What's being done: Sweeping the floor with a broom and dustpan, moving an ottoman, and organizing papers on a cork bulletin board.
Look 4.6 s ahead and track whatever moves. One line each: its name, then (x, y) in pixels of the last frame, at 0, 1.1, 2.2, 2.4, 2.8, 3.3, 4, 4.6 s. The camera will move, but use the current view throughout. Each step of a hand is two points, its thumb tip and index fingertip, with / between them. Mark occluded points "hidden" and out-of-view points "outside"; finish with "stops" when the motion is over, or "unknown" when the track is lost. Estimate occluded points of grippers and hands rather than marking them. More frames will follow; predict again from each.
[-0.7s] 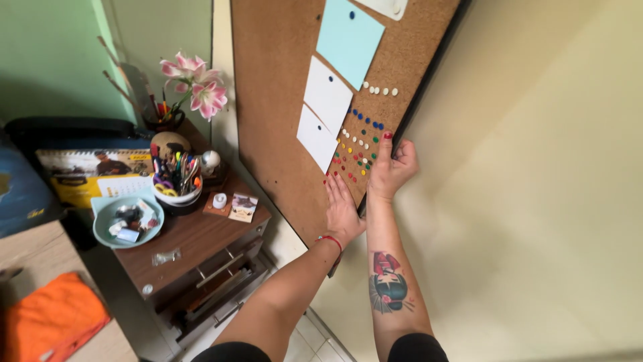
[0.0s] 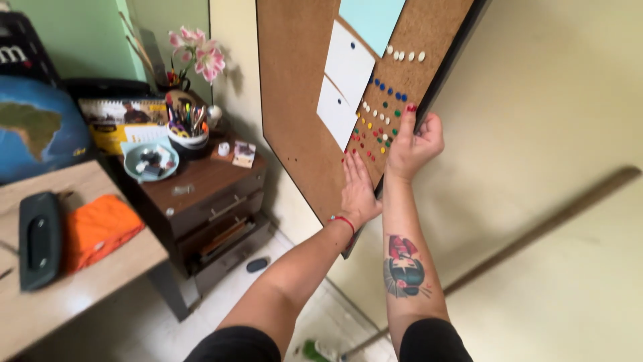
cork bulletin board with pinned notes: (337, 65) (294, 204) (21, 304) (24, 261) outside outside outside outside
left hand: (391, 196)/(352, 152) (406, 304)/(342, 273) outside/(171, 346) outside/(123, 333) (63, 308)/(55, 312) (10, 228)/outside outside outside
right hand: (412, 107)/(410, 115) (466, 257)/(453, 258) (235, 296)/(240, 286) (251, 255)/(255, 250) (234, 200)/(241, 202) (217, 140)/(226, 151) (221, 133)/(226, 140) (193, 175)/(231, 165)

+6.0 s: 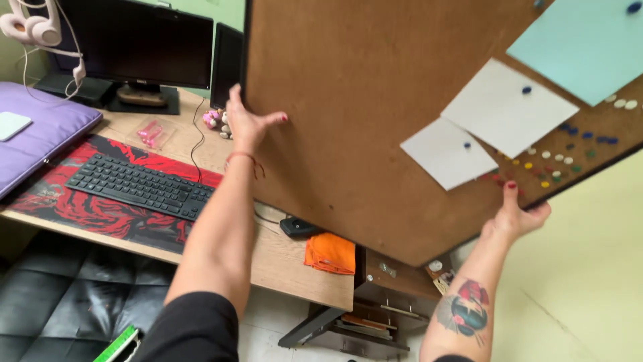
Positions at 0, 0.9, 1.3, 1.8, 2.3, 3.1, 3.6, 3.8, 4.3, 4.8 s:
cork bulletin board with pinned notes: (412, 80) (319, 19) (328, 10) (322, 1) outside outside outside outside (356, 9) (345, 5)
left hand: (285, 117)/(238, 85) (187, 56)/(122, 20) (196, 62)/(129, 30) (183, 51)/(116, 14) (194, 50)/(128, 13) (317, 124)/(257, 117) (326, 128)/(266, 121) (330, 131)/(272, 123) (345, 146)/(291, 125) (336, 148)/(284, 128)
right hand: (509, 180)/(539, 186) (428, 93)/(452, 92) (427, 96)/(449, 94) (423, 90)/(447, 89) (420, 84)/(442, 85) (443, 88)/(463, 83) (450, 87)/(470, 79) (451, 88)/(474, 82) (462, 92)/(483, 87) (421, 112)/(478, 107)

